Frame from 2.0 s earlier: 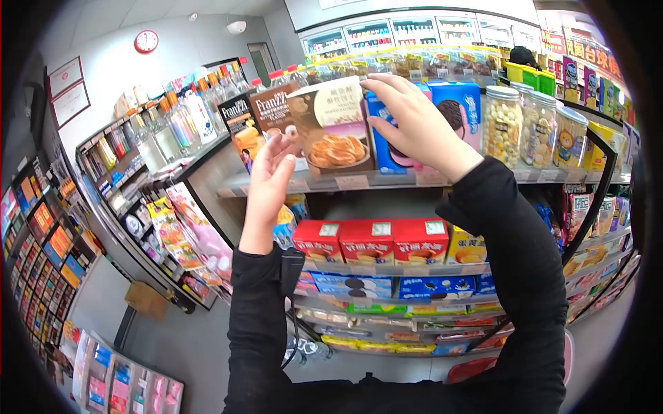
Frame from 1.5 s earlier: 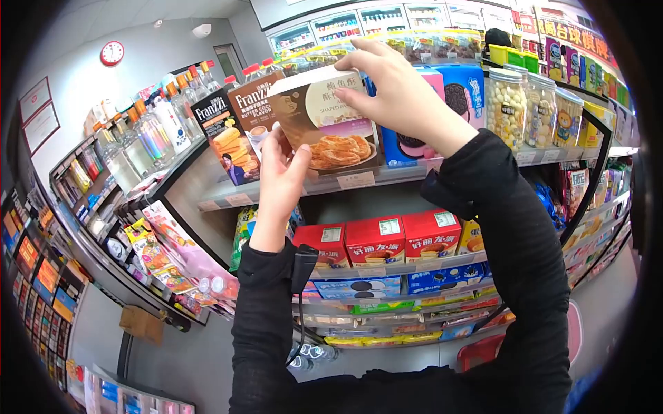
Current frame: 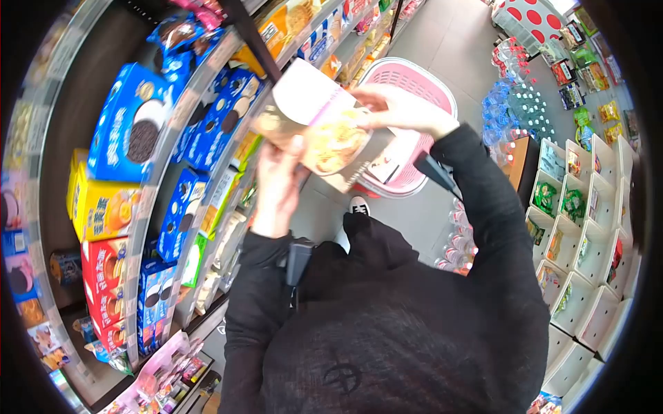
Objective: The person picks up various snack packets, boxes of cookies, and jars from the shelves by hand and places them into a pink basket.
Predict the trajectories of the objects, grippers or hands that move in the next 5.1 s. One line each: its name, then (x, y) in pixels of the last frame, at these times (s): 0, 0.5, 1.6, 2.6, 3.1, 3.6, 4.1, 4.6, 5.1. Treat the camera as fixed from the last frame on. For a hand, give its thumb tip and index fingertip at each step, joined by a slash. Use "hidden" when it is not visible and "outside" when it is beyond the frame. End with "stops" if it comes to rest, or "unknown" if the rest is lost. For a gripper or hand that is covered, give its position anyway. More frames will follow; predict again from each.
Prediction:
brown and cream pastry box: (321, 126) (395, 133) (383, 135) hidden hidden hidden hidden hidden hidden
blue and pink Oreo box: hidden hidden hidden hidden hidden (317, 117) (392, 136) (376, 138) (382, 130)
brown Franzzi cookie box: (383, 168) (383, 168) (361, 145) hidden hidden (363, 150) stops
left hand: (299, 139)/(292, 126) (389, 130)/(391, 132) (344, 152)/(342, 147) unknown
right hand: (360, 125)/(344, 99) (412, 124)/(412, 120) (372, 131)/(367, 125) unknown

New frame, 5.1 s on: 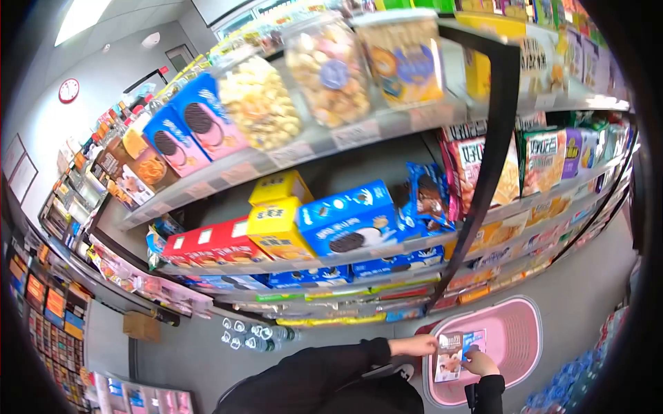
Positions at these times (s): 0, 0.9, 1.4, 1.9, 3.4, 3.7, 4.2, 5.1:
gold-lidded jar of small round biscuits: (259, 101) (259, 101) (255, 100) (218, 197) (501, 324) stops
left hand: (434, 350)/(437, 350) (194, 207)/(201, 167) (228, 141)/(221, 103) (245, 251)/(246, 185) (492, 328)/(488, 325) (482, 338)/(483, 332) (436, 344)/(443, 332) (308, 103)/(285, 54)
right hand: (462, 364)/(466, 355) (206, 119)/(210, 89) (211, 80)/(228, 50) (167, 279)/(259, 224) (499, 327)/(513, 321) (496, 321)/(509, 317) (489, 334)/(490, 321) (284, 47)/(316, 10)

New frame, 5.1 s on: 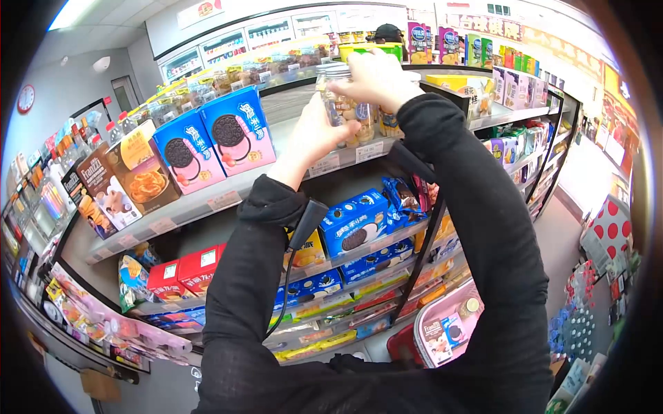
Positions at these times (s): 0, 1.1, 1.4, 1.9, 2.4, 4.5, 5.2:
clear jar of pastel biscuits with pale blue lid: (345, 106) (459, 226) (500, 295) (486, 321) hidden (476, 320) (476, 320)
wide jar of biscuit sticks with blue label: (394, 119) hidden hidden hidden hidden (497, 222) (483, 329)
left hand: (361, 125)/(330, 91) (485, 264)/(483, 220) (502, 309)/(504, 276) (468, 336)/(468, 320) (458, 312)/(461, 307) (500, 236)/(500, 198) (472, 350)/(472, 330)
right hand: (333, 85)/(353, 64) (501, 243)/(516, 215) (513, 294)/(523, 272) (486, 316)/(495, 309) (473, 325)/(485, 313) (516, 232)/(512, 202) (480, 338)/(490, 318)

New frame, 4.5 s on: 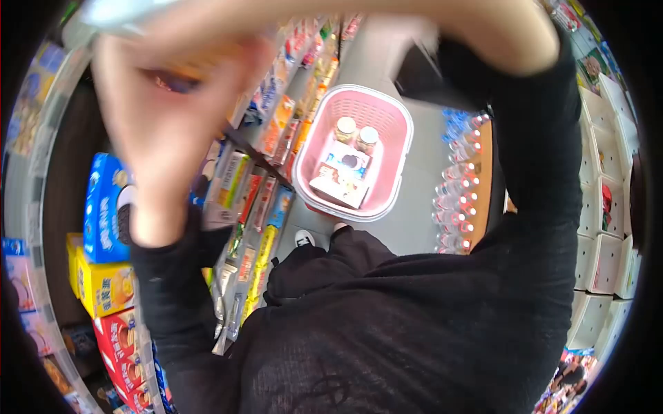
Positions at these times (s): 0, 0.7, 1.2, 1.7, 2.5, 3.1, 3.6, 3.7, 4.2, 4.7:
wide jar of biscuit sticks with blue label: (171, 52) (377, 145) (373, 138) (375, 145) hidden hidden (381, 137) stops
small blue cookie packet: (139, 126) (139, 126) (139, 126) (139, 126) (139, 123) (149, 114) (347, 159) (349, 166) (335, 159) (325, 153)
left hand: (246, 55)/(186, 0) (383, 173)/(366, 153) (366, 180)/(355, 169) (359, 180)/(355, 169) (146, 194)/(127, 163) (143, 159)/(157, 135) (345, 157)/(346, 155) (347, 163)/(351, 163) (328, 172)/(330, 169) (258, 214)/(257, 203)
right hand: (205, 22)/outside (382, 155)/(376, 128) (379, 146)/(371, 122) (372, 149)/(377, 124) (135, 135)/(108, 120) (142, 153)/(127, 119) (351, 167)/(353, 144) (352, 169)/(356, 151) (323, 139)/(325, 145) (319, 147)/(323, 148)

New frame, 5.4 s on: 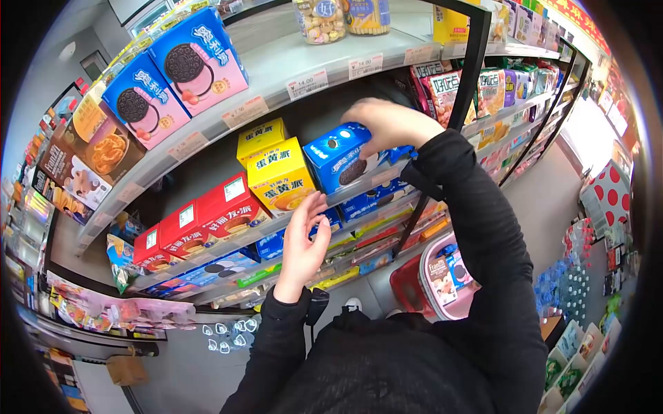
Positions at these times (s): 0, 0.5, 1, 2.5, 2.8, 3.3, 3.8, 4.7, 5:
blue Oreo box: (342, 156) (415, 223) (465, 272) hidden hidden (461, 261) stops
yellow custard pie box: (282, 178) (282, 178) (282, 178) (282, 178) (274, 175) (294, 168) (464, 254) (442, 265) (443, 269)
left hand: (326, 222)/(316, 194) (405, 245)/(387, 205) (465, 256)/(462, 257) (356, 267)/(355, 255) (260, 207)/(236, 178) (284, 204)/(249, 174) (463, 258)/(459, 233) (451, 261)/(454, 261) (385, 238)/(387, 216)
right hand: (366, 153)/(347, 122) (461, 222)/(463, 195) (486, 276)/(480, 273) (408, 236)/(399, 215) (306, 189)/(305, 140) (326, 198)/(331, 137) (482, 247)/(481, 240) (452, 259)/(449, 251) (416, 217)/(412, 200)

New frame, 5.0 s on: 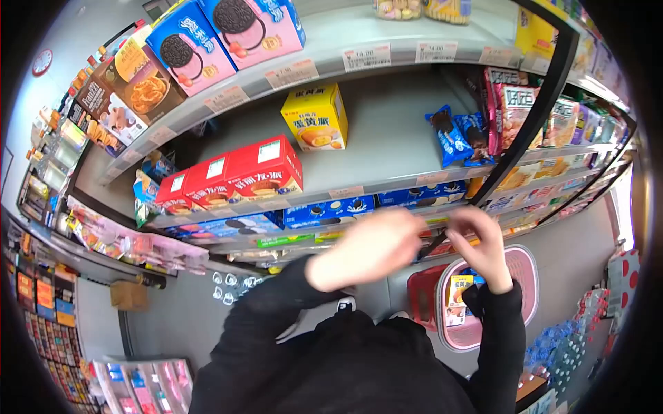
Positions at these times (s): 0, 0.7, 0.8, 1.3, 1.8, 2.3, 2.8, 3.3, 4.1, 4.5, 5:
yellow custard pie box: (315, 118) (338, 142) (339, 150) (343, 142) stops
red Choco Pie box: (265, 170) (265, 170) (265, 170) (265, 170) (235, 167) (282, 260) (457, 312) (467, 321) (468, 315) (463, 316) hidden
left hand: (413, 247)/(422, 224) (284, 141)/(295, 113) (284, 150)/(297, 120) (228, 166)/(220, 139) (230, 184)/(225, 138) (265, 274)/(258, 217) (453, 305)/(453, 279) (465, 317)/(465, 312) (462, 320)/(463, 317) (425, 313)/(432, 308) (212, 244)/(216, 230)
right hand: (452, 235)/(453, 215) (341, 150)/(343, 104) (342, 161)/(345, 110) (279, 176)/(257, 140) (255, 170)/(245, 143) (296, 285)/(301, 244) (467, 320)/(476, 309) (477, 322)/(478, 320) (467, 321)/(466, 320) (466, 320)/(472, 319) (271, 259)/(259, 238)

